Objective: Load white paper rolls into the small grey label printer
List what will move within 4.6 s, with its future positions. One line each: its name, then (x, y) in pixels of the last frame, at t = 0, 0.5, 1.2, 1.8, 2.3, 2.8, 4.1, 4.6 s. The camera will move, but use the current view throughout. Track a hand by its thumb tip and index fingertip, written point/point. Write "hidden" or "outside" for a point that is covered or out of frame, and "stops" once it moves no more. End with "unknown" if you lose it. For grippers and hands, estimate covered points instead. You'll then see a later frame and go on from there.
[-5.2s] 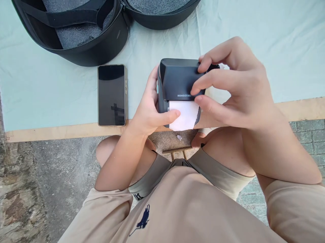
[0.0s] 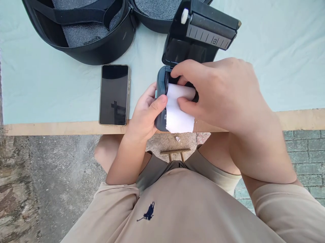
white paper roll with narrow core: (180, 98) (318, 43) (248, 62) (252, 62) stops
white paper roll with wide black core: (212, 81) (212, 81) (212, 81) (213, 79) (229, 77) (181, 84) (180, 105) (179, 114)
left hand: (165, 91)/(173, 81) (165, 90)/(173, 81) (163, 91)/(171, 82) (162, 91)/(171, 81) (163, 92)/(171, 81) (164, 94)/(171, 79) (179, 117)/(149, 64) (172, 115)/(151, 64)
right hand: (187, 95)/(179, 80) outside/(279, 13) (239, 76)/(248, 48) (203, 89)/(207, 67) unknown

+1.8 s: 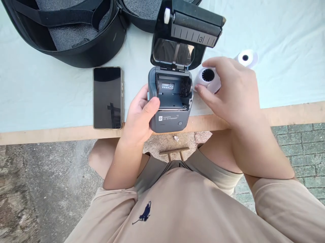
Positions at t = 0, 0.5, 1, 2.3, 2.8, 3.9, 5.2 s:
small grey label printer: (171, 95) (171, 95) (167, 96) (172, 94) (169, 97) (171, 101) (168, 98)
white paper roll with wide black core: (207, 79) (220, 79) (174, 86) (174, 106) (174, 116) (173, 125) (174, 107)
left hand: (155, 94)/(164, 83) (156, 95)/(164, 83) (157, 96)/(164, 81) (174, 119)/(142, 66) (166, 117)/(143, 67) (142, 84)/(163, 92) (154, 92)/(165, 83)

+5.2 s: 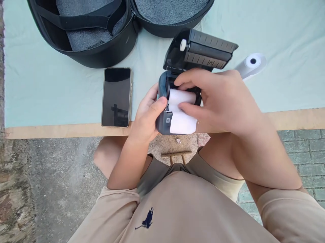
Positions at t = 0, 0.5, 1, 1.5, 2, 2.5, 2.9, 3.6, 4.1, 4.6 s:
white paper roll with narrow core: (250, 65) (250, 65) (250, 65) (250, 65) (264, 57) (189, 83) (175, 89) (180, 105) (185, 107) (184, 115)
white paper roll with wide black core: (182, 106) (241, 72) (218, 84) (209, 86) stops
left hand: (164, 90)/(174, 82) (158, 86)/(173, 81) (160, 87)/(175, 82) (162, 89)/(173, 81) (162, 91)/(172, 82) (162, 89)/(170, 81) (162, 91)/(169, 78) (179, 110)/(171, 82) (187, 127)/(140, 64) (187, 125)/(146, 64)
right hand: (185, 103)/(177, 89) (221, 76)/(222, 73) (200, 94)/(207, 80) (235, 98)/(249, 56) (251, 65)/(284, 22) (195, 95)/(182, 72) (186, 87)/(184, 92) (189, 109)/(194, 109) (214, 72)/(208, 60) (194, 100)/(192, 96)

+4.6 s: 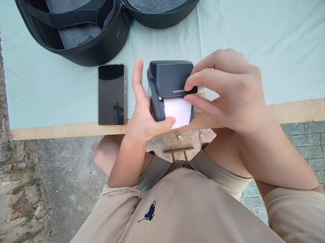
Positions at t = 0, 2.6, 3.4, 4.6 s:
white paper roll with narrow core: (178, 111) (177, 119) (172, 98) (302, 3)
left hand: (181, 121)/(137, 58) (144, 84)/(167, 79) (157, 88)/(162, 72) (156, 87)/(165, 76)
right hand: (190, 94)/(187, 90) (223, 131)/(215, 96) (206, 20)/(184, 24) outside

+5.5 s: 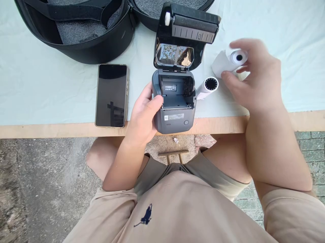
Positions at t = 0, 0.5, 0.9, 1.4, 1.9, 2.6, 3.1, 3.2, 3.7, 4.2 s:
white paper roll with narrow core: (230, 62) (238, 60) stops
white paper roll with wide black core: (207, 88) (207, 88) (228, 77) (214, 77) (176, 86) (175, 104) (178, 108) (178, 108) (178, 127) (178, 123)
left hand: (161, 92)/(169, 80) (161, 92)/(171, 83) (162, 92)/(170, 81) (162, 92)/(171, 82) (162, 92)/(168, 79) (167, 102)/(164, 78) (177, 115)/(163, 73) (178, 116)/(163, 73) (168, 107)/(167, 84) (147, 85)/(171, 81)
right hand: (225, 78)/(228, 48) (222, 94)/(218, 67) (215, 93)/(222, 48) (201, 96)/(203, 41) (183, 90)/(180, 89) (180, 117)/(179, 119) (207, 73)/(211, 22) (207, 78)/(205, 60) (183, 109)/(183, 73) (192, 90)/(189, 64)

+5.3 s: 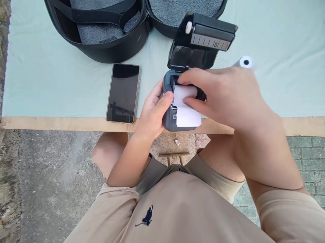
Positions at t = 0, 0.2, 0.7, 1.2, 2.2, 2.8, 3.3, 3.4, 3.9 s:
white paper roll with narrow core: (245, 64) (245, 64) (245, 64) (245, 64) (235, 74) (253, 60) (204, 84) (196, 84) (188, 93)
white paper roll with wide black core: (186, 101) (189, 103) (253, 77) (263, 70) (280, 58) stops
left hand: (172, 87)/(183, 78) (172, 86)/(183, 79) (171, 87)/(184, 80) (172, 85)/(185, 81) (172, 87)/(184, 81) (171, 88)/(183, 80) (173, 91)/(181, 79) (177, 96)/(179, 77) (176, 96)/(178, 79)
right hand: (189, 97)/(185, 87) (194, 100)/(189, 90) (229, 90)/(242, 80) unknown

